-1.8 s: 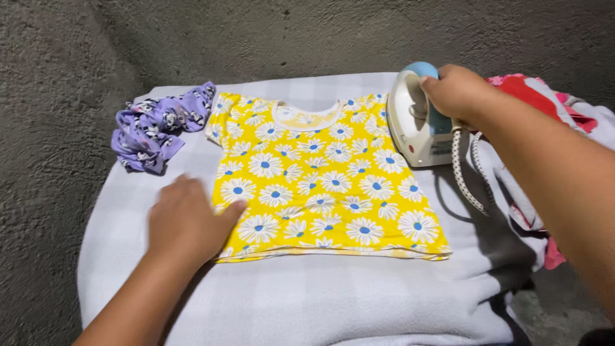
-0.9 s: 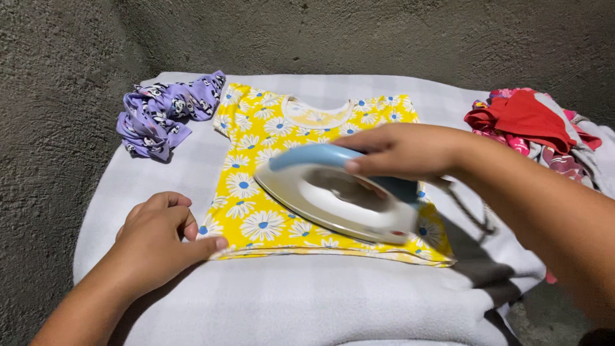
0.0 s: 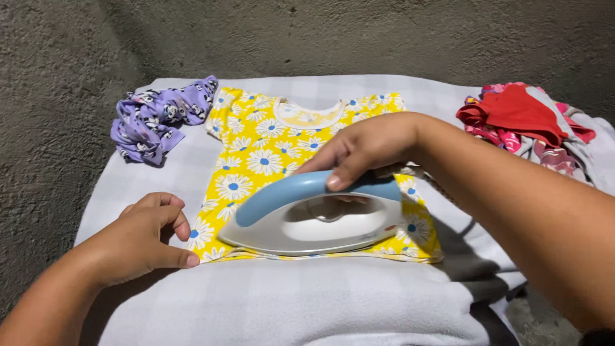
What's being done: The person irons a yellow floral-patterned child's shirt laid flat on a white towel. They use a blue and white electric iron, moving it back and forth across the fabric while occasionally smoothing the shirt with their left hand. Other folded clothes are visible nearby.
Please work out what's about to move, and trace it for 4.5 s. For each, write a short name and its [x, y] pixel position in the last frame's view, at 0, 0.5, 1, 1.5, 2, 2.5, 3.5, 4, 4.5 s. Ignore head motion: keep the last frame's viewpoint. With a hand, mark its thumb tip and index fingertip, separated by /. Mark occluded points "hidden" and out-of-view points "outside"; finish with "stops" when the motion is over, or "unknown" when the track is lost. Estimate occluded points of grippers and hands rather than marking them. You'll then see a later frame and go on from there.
blue and white electric iron: [315, 216] [313, 219] [437, 209] [419, 125] [441, 158] [432, 151] [401, 128] [420, 140] [435, 156]
left hand: [196, 265]/[180, 244] [196, 264]/[180, 246] [197, 241]/[183, 229] [345, 192]/[325, 149] [347, 198]/[323, 154] [321, 176]/[294, 143] [295, 169]/[271, 140] stops
right hand: [333, 189]/[297, 188] [331, 191]/[296, 197] [456, 185]/[413, 170] [427, 94]/[417, 99] [456, 128]/[444, 130] [446, 120]/[438, 117] [410, 102]/[408, 101] [430, 112]/[428, 113] [444, 122]/[441, 125]

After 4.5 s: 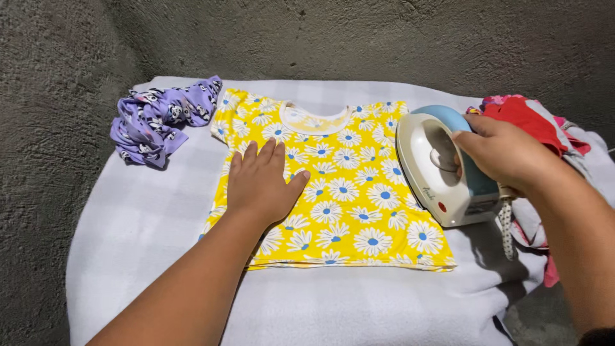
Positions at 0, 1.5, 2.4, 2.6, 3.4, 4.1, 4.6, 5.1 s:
blue and white electric iron: [444, 166] [387, 135] [403, 162] [395, 152] [407, 132] [424, 136] [429, 132] [447, 154]
right hand: [455, 133]/[450, 135] [397, 111]/[392, 109] [406, 135]/[400, 129] [403, 125]/[401, 124] [413, 104]/[411, 107] [432, 109]/[427, 115] [438, 102]/[440, 99] [458, 126]/[453, 128]

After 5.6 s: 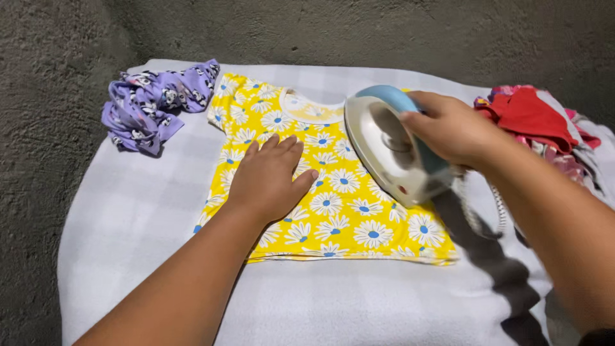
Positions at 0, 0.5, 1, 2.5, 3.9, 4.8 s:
blue and white electric iron: [394, 144] [400, 152] [388, 137] [358, 141] [333, 134] [373, 161]
left hand: [312, 176]/[297, 143] [311, 177]/[298, 143] [308, 172]/[282, 136] [299, 168]/[288, 146] [272, 164]/[253, 136] [290, 166]/[260, 139]
right hand: [402, 116]/[401, 104] [405, 123]/[397, 113] [395, 109]/[388, 109] [367, 116]/[355, 111] [337, 104]/[333, 115] [382, 134]/[377, 135]

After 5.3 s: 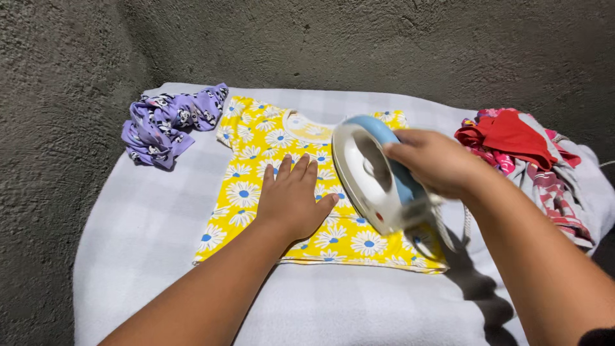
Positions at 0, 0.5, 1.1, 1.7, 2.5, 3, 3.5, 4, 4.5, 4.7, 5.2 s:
blue and white electric iron: [379, 174] [368, 150] [390, 152] [392, 143] [407, 157] [418, 146] [425, 138] [438, 150] [425, 163] [371, 174] [351, 162]
right hand: [387, 149]/[381, 155] [370, 123]/[367, 130] [391, 127]/[388, 134] [397, 117]/[392, 125] [417, 133]/[414, 143] [427, 119]/[422, 127] [436, 110]/[431, 117] [452, 126]/[451, 134] [444, 136]/[438, 132] [391, 150]/[384, 145] [356, 136]/[354, 142]

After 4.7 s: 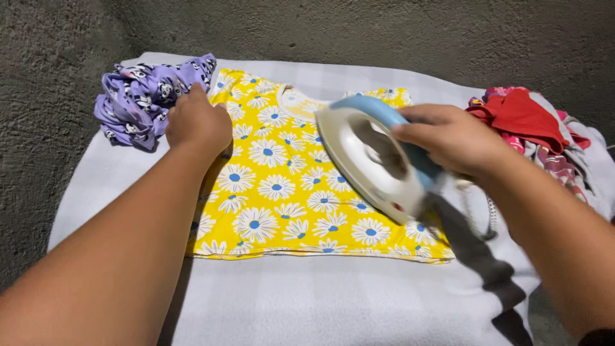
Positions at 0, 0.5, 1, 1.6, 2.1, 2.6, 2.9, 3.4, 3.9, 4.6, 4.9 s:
blue and white electric iron: [375, 157] [354, 143] [349, 132] [333, 119] [339, 121] [365, 133] [370, 133] [410, 119] [430, 127] [445, 116] [462, 141]
left hand: [225, 109]/[205, 93] [218, 115]/[214, 102] [245, 93]/[247, 89] [244, 91]/[243, 76] [246, 92]/[254, 87] [321, 141]/[291, 105] [329, 158]/[293, 121] [328, 155]/[290, 119] [329, 156]/[291, 119] [395, 191]/[371, 140] [400, 200]/[375, 150]
right hand: [398, 131]/[391, 125] [361, 114]/[358, 122] [356, 103]/[350, 114] [337, 90]/[336, 102] [347, 92]/[344, 99] [377, 104]/[379, 115] [379, 103]/[379, 118] [417, 86]/[418, 97] [441, 96]/[448, 102] [454, 83]/[462, 89] [475, 114]/[474, 124]

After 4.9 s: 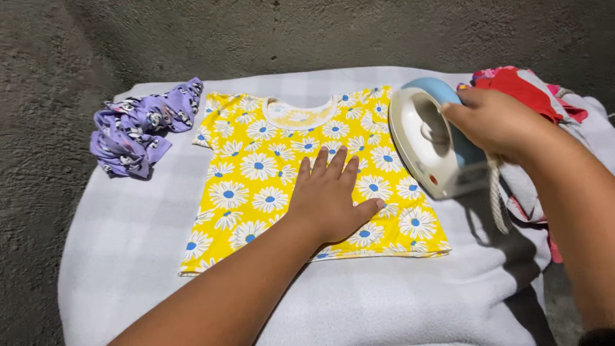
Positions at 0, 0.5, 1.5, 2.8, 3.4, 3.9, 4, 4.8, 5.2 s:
blue and white electric iron: [434, 138] [428, 124] [363, 183] [439, 200] [405, 114] [422, 136] [412, 124] [411, 118] [393, 122]
left hand: [378, 204]/[350, 157] [378, 205]/[350, 158] [205, 236]/[178, 247] [193, 255]/[160, 269] [330, 179]/[302, 143] [328, 179]/[301, 144] unknown
right hand: [442, 112]/[445, 121] [436, 94]/[435, 104] [380, 152]/[362, 150] [457, 171]/[443, 163] [407, 80]/[412, 89] [426, 105]/[430, 114] [417, 89]/[426, 98] [414, 85]/[427, 98] [398, 88]/[400, 99]

